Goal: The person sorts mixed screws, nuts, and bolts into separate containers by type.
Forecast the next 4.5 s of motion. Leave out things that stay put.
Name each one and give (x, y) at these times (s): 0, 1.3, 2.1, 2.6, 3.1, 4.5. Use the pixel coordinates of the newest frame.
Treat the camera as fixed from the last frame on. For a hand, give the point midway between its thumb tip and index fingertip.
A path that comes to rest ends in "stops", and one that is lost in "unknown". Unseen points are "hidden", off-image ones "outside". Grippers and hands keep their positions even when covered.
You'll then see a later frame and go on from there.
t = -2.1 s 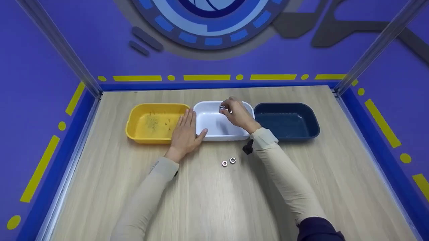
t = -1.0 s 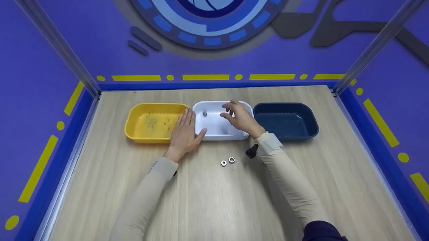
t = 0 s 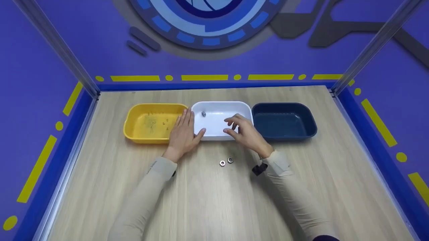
steel hex nut: (230, 160) (230, 160) (230, 159) (230, 160) (230, 159) (225, 140)
right hand: (226, 129) (232, 153) (231, 162) (231, 164) (230, 163) (225, 144)

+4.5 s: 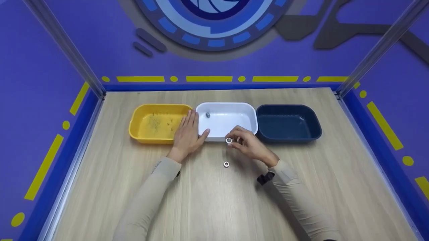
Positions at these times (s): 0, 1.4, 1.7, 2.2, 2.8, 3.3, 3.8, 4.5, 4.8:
steel hex nut: (229, 141) (223, 116) (224, 112) (213, 115) stops
right hand: (229, 145) (223, 119) (224, 116) (224, 115) (225, 115) (226, 118) (227, 125) (230, 139) (229, 146)

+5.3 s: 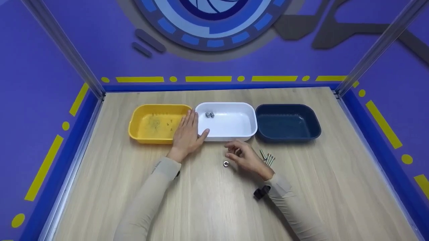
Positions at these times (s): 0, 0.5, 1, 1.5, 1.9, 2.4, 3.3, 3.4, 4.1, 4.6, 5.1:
steel hex nut: (226, 163) (226, 164) (226, 164) (227, 162) (226, 157) (227, 148) (224, 130) (223, 128) (220, 113) (221, 110) (216, 119)
right hand: (228, 154) (226, 165) (226, 168) (226, 166) (227, 160) (227, 152) (223, 133) (223, 131) (220, 116) (221, 112) (222, 112)

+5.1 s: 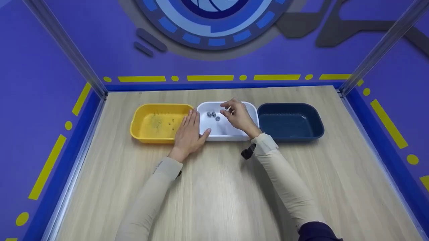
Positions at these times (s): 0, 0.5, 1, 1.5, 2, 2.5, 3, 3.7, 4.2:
right hand: (223, 112) (228, 112) (238, 115) (251, 120) (278, 120) (294, 123) (303, 127) (313, 126) (316, 126)

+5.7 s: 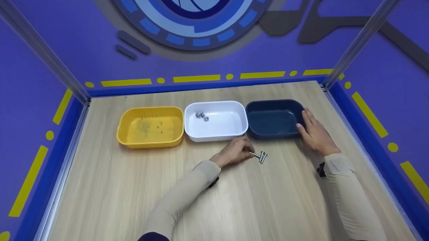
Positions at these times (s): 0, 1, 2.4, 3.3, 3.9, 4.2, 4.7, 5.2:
long silver bolt: (255, 155) (256, 155) (271, 129) (277, 113) (254, 130) stops
left hand: (255, 156) (257, 157) (270, 131) (277, 116) (270, 113) (270, 115) (269, 123) (267, 135)

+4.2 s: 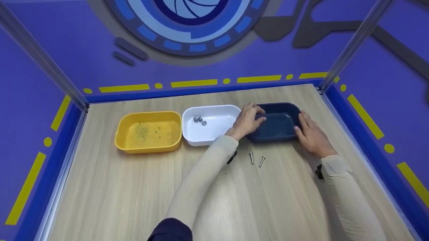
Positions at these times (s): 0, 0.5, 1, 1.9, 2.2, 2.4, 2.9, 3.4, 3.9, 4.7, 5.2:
long silver bolt: (252, 159) (252, 159) (252, 159) (252, 159) (252, 159) (253, 159) (254, 162) (253, 162) (254, 161) (260, 156) (268, 150)
left hand: (267, 118) (266, 127) (264, 138) (258, 154) (255, 156) (254, 157) (253, 162) (254, 164) (254, 162) (260, 158) (267, 152)

